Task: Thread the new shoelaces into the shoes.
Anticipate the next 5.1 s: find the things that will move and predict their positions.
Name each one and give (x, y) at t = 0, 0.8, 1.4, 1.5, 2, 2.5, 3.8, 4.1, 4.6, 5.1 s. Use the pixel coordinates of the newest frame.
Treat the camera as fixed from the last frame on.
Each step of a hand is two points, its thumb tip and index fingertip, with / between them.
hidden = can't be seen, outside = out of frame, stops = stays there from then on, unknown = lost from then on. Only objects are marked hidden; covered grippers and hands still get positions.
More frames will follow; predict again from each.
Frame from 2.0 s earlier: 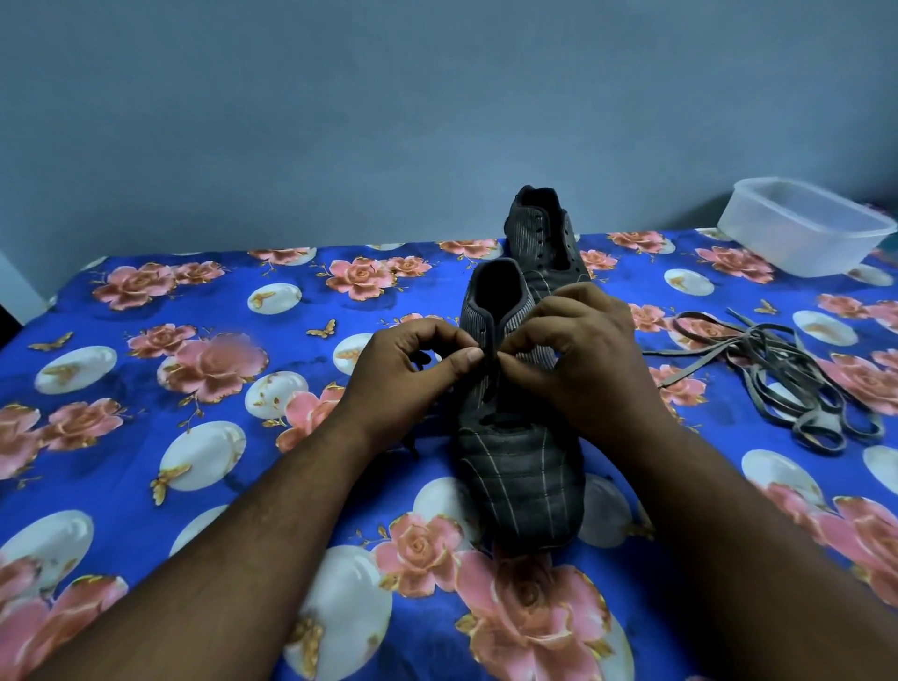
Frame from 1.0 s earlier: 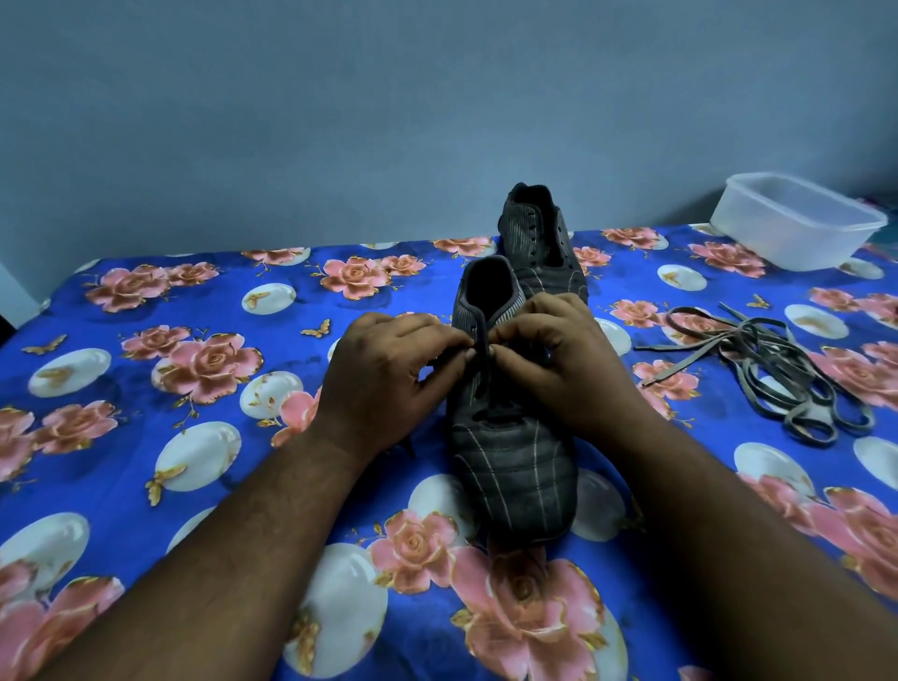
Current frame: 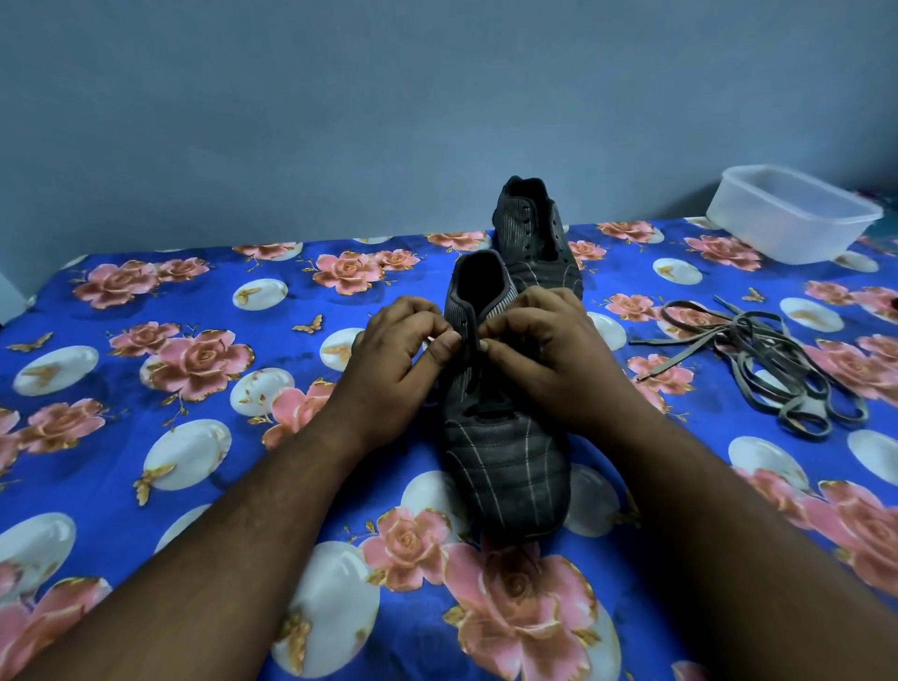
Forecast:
black shoelace: (480, 382) (486, 371) (486, 370) (483, 369) (459, 367) (460, 361) (477, 368) (444, 369) (510, 343) (530, 346)
left hand: (452, 336)/(451, 350) (435, 329)/(448, 330) (450, 339)/(443, 350) (437, 332)/(425, 343) (314, 362)/(340, 332) (367, 322)/(375, 306) (443, 367)/(416, 394) (447, 334)/(445, 375) (491, 362)/(498, 366) (498, 368)/(484, 379)
right hand: (483, 342)/(479, 334) (522, 312)/(503, 296) (518, 315)/(498, 298) (518, 314)/(499, 297) (528, 311)/(508, 296) (523, 315)/(502, 292) (511, 321)/(500, 298) (457, 378)/(459, 359) (547, 276)/(546, 295) (708, 238)/(681, 256)

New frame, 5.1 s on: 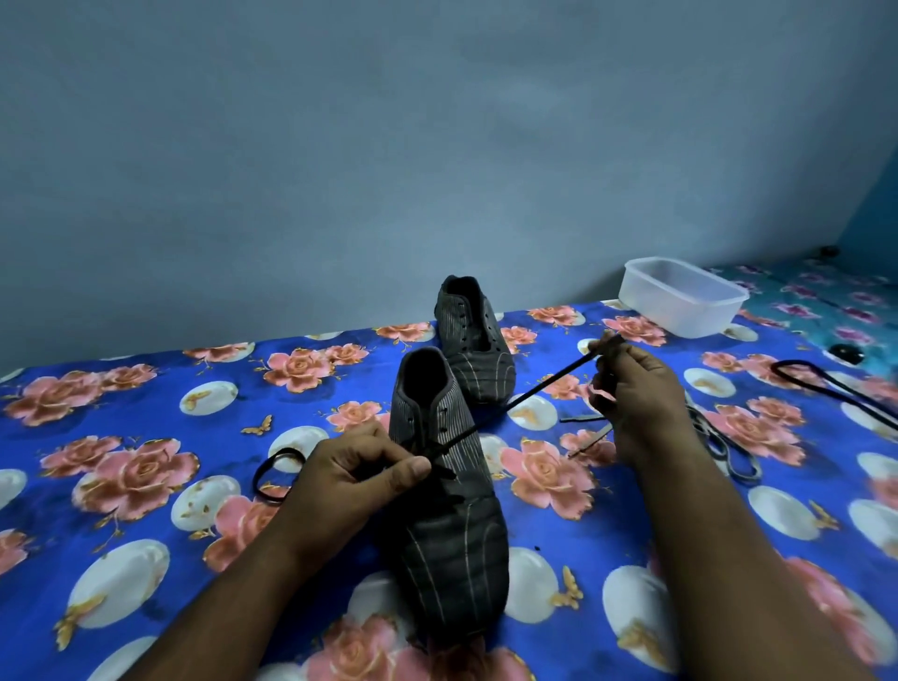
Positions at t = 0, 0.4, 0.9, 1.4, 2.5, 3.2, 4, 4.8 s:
black shoelace: (470, 433) (471, 446) (442, 478) (445, 427) (427, 458) (443, 453) (445, 454) (438, 452)
left hand: (432, 464)/(422, 474) (418, 462)/(409, 485) (408, 404)/(418, 389) (434, 398)/(434, 392) (412, 414)/(414, 414) (422, 427)/(420, 422) (430, 429)/(434, 419) (405, 414)/(415, 393)
right hand: (604, 332)/(586, 347) (609, 342)/(604, 354) (476, 393)/(472, 384) (475, 392)/(474, 387) (458, 407)/(438, 391) (463, 421)/(453, 399) (458, 438)/(466, 423) (469, 415)/(471, 418)

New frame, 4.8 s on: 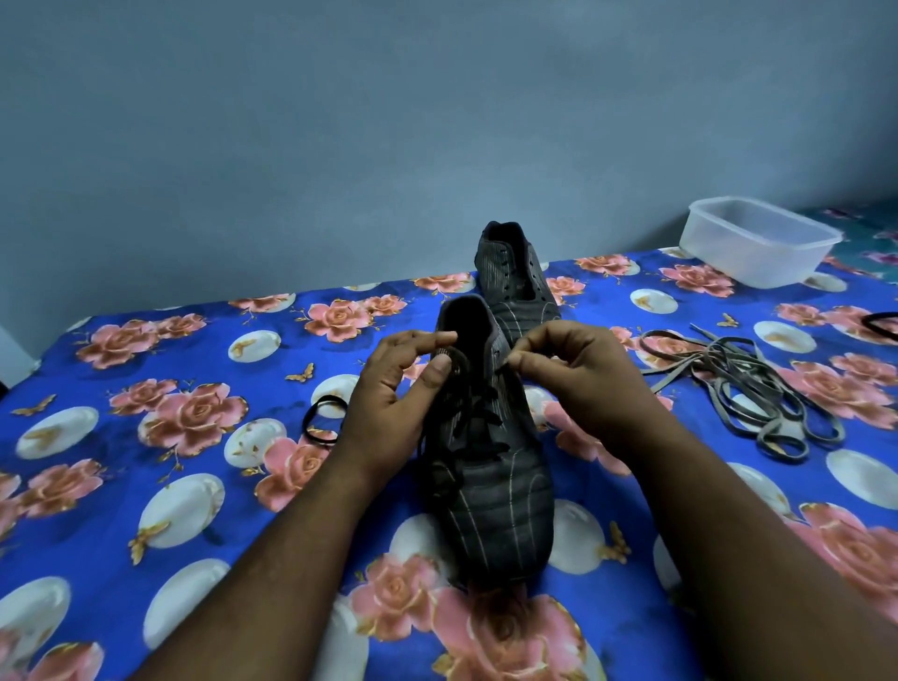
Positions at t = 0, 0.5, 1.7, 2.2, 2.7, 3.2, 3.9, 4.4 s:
left hand: (445, 361)/(455, 340) (435, 362)/(456, 342) (443, 359)/(432, 388) (444, 385)/(426, 404) (430, 376)/(414, 400) (429, 374)/(416, 399) (421, 363)/(439, 328) (448, 369)/(467, 344)
right hand: (512, 364)/(514, 367) (636, 304)/(627, 309) (601, 319)/(607, 330) (504, 374)/(511, 369) (526, 361)/(532, 359) (535, 361)/(542, 357) (557, 397)/(560, 393) (489, 350)/(494, 350)

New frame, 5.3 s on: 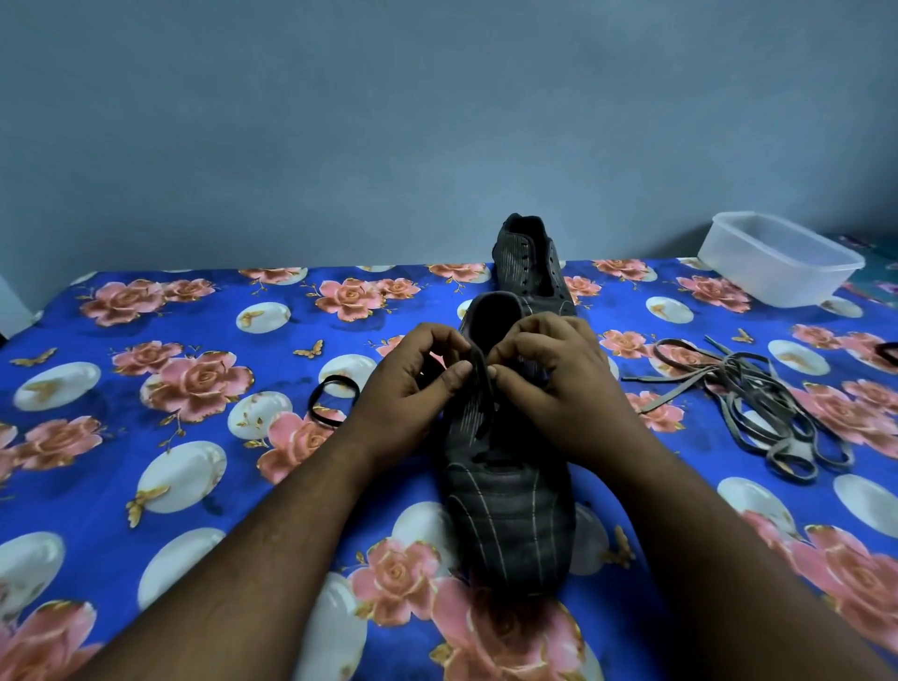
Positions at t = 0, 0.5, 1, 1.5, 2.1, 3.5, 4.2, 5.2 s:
left hand: (468, 366)/(469, 353) (469, 371)/(467, 362) (468, 368)/(466, 369) (455, 354)/(457, 363) (468, 362)/(463, 362) (392, 314)/(393, 328) (441, 331)/(351, 283) (467, 354)/(460, 386)
right hand: (490, 369)/(486, 368) (489, 372)/(483, 368) (483, 368)/(484, 363) (492, 365)/(485, 359) (537, 329)/(503, 327) (538, 333)/(512, 339) stops

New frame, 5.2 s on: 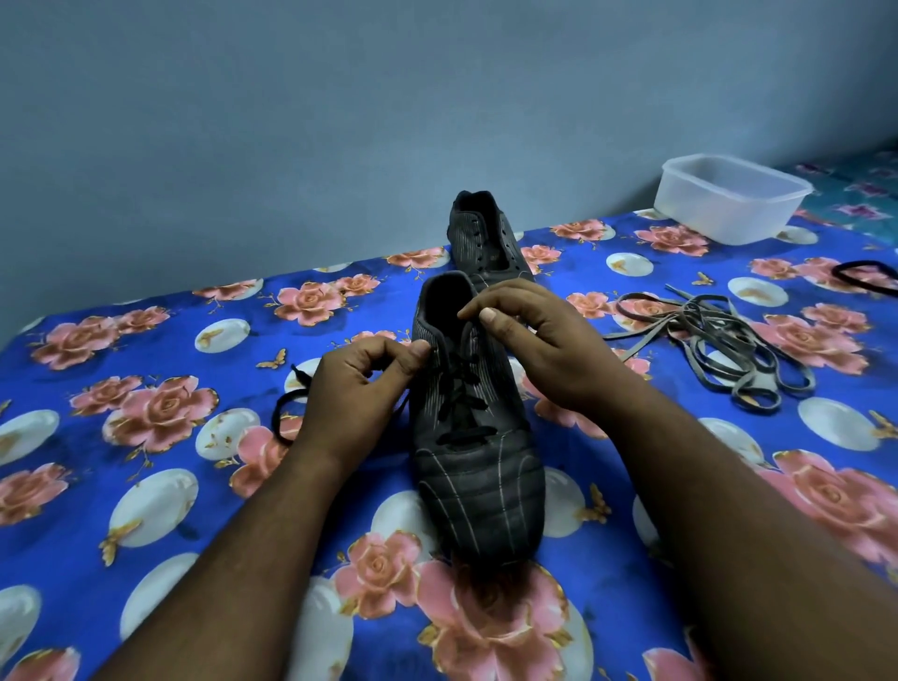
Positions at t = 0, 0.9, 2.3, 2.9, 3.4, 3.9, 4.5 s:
left hand: (420, 341)/(419, 373) (418, 342)/(417, 353) (427, 362)/(422, 351) (419, 346)/(422, 351) (414, 347)/(416, 350) (402, 334)/(402, 318) (426, 348)/(424, 320)
right hand: (488, 314)/(465, 318) (456, 355)/(455, 334) (442, 345)/(439, 338) (442, 342)/(439, 337) (470, 311)/(448, 310) (471, 322)/(459, 317) (468, 331)/(464, 318)

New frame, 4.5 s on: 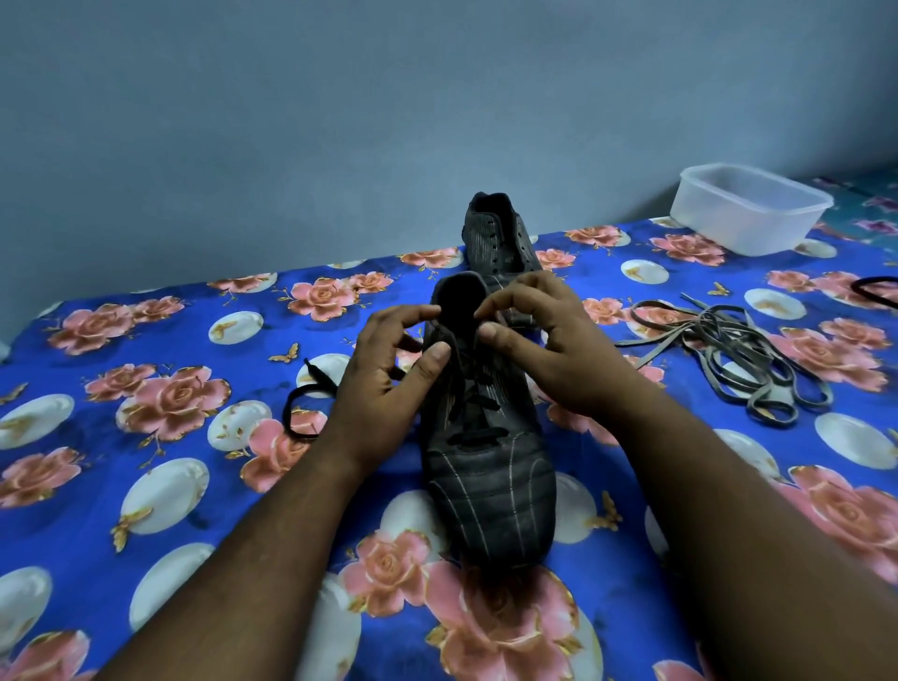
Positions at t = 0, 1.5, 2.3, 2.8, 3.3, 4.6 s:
black striped shoe: (481, 424) (483, 427) (481, 427) (486, 432) (494, 439) (494, 432)
black shoelace: (466, 386) (462, 392) (456, 382) (423, 390) (452, 393) (526, 363)
left hand: (442, 347)/(440, 320) (429, 347)/(433, 354) (381, 333)/(375, 325) (416, 404)/(410, 431) (444, 350)/(455, 389) (482, 349)/(487, 342)
right hand: (484, 332)/(480, 319) (454, 346)/(455, 344) (504, 300)/(482, 298) (470, 343)/(461, 337) (451, 361)/(445, 358) (609, 261)/(696, 226)

